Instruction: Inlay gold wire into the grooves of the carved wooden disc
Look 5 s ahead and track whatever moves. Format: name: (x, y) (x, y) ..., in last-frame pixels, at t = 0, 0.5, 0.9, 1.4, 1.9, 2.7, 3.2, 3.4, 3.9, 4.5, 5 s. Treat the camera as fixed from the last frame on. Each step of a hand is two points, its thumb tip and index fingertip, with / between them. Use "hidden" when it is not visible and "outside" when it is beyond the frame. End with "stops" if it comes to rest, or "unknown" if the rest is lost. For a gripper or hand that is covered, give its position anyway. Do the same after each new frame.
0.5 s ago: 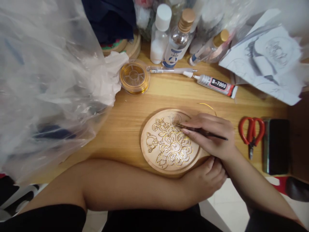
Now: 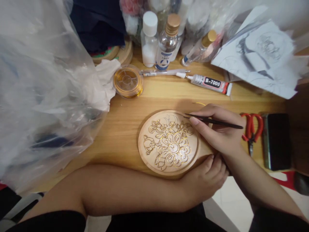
black tweezers: (213, 121) (220, 116) (225, 115) (228, 111) (214, 112) (200, 122) (201, 122) (201, 122) (202, 121) (208, 119) (209, 117)
left hand: (220, 181)/(228, 166) (222, 183)/(229, 167) (221, 183)/(230, 168) (222, 204)/(223, 189) (164, 114)/(166, 111) (170, 144)/(170, 122) (168, 148)/(172, 125) (169, 148)/(173, 124) (171, 152)/(175, 122) (172, 162)/(177, 124) (171, 156)/(175, 124)
right hand: (191, 120)/(191, 118) (198, 116)/(198, 116) (204, 119)/(199, 114) (220, 120)/(208, 98) (204, 114)/(203, 109) (192, 124)/(188, 119) (194, 125)/(191, 121) (195, 124)/(190, 121) (197, 122)/(191, 120) (202, 120)/(197, 119) (201, 115)/(197, 117)

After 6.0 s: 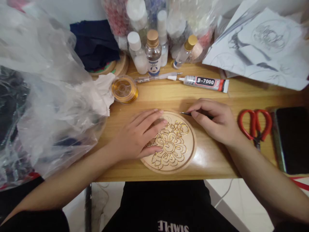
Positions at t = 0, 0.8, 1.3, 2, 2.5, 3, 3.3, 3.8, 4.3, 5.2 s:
black tweezers: (200, 114) (200, 113) (199, 113) (200, 114) (193, 128) (180, 144) (180, 143) (179, 143) (179, 142) (183, 140)
left hand: (163, 151)/(168, 122) (160, 149)/(166, 129) (162, 151)/(166, 128) (163, 152)/(166, 126) (163, 152)/(166, 125) (164, 153)/(165, 126) stops
right hand: (192, 113)/(188, 115) (193, 112)/(189, 114) (193, 112)/(188, 115) (188, 113)/(189, 116) (184, 127)/(176, 119) (174, 141)/(169, 124) (173, 141)/(170, 125) (173, 140)/(169, 125) (173, 138)/(169, 125) (177, 138)/(171, 126)

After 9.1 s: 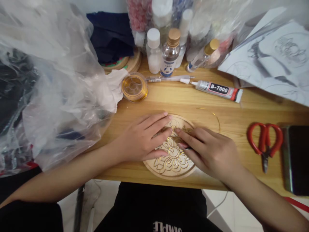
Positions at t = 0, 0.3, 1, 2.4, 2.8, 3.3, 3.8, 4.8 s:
black tweezers: (188, 148) (188, 148) (189, 146) (213, 118) (205, 113) (206, 113) (205, 113) (207, 114)
left hand: (169, 157)/(170, 131) (168, 157)/(170, 132) (168, 157)/(171, 130) (165, 147)/(171, 127) (167, 150)/(174, 130) (167, 150)/(176, 129) (167, 150)/(178, 128) (167, 151)/(173, 131)
right hand: (182, 145)/(177, 131) (181, 144)/(177, 130) (182, 142)/(178, 129) (206, 115)/(198, 109) (198, 112)/(194, 103) (198, 113)/(194, 102) (197, 113)/(194, 103) (198, 113)/(193, 105)

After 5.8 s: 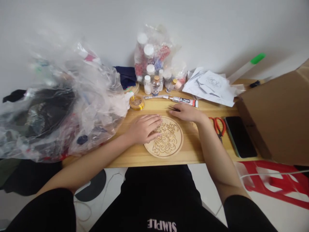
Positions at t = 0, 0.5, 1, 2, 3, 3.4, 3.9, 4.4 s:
left hand: (160, 134)/(163, 121) (162, 122)/(164, 118) (163, 124)/(167, 120) (165, 135)/(166, 119) (165, 137)/(168, 121) (165, 136)/(168, 121) stops

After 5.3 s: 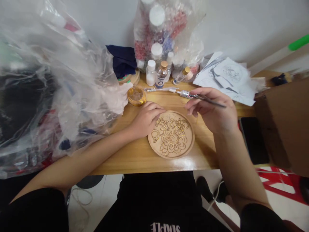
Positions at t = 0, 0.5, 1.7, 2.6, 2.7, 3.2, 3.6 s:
black tweezers: (207, 100) (200, 106) (214, 114) (193, 119) (185, 122) (176, 116) (177, 116)
left hand: (161, 115)/(167, 114) (171, 138)/(176, 121) (170, 137)/(174, 121) (162, 117)/(166, 110) (165, 119)/(167, 112) (164, 115)/(162, 118) (163, 115)/(161, 117)
right hand: (196, 98)/(191, 95) (195, 97)/(184, 106) (205, 109)/(202, 110) (190, 114)/(186, 115) (183, 118)/(178, 120) (172, 115)/(168, 117) (172, 112)/(167, 117)

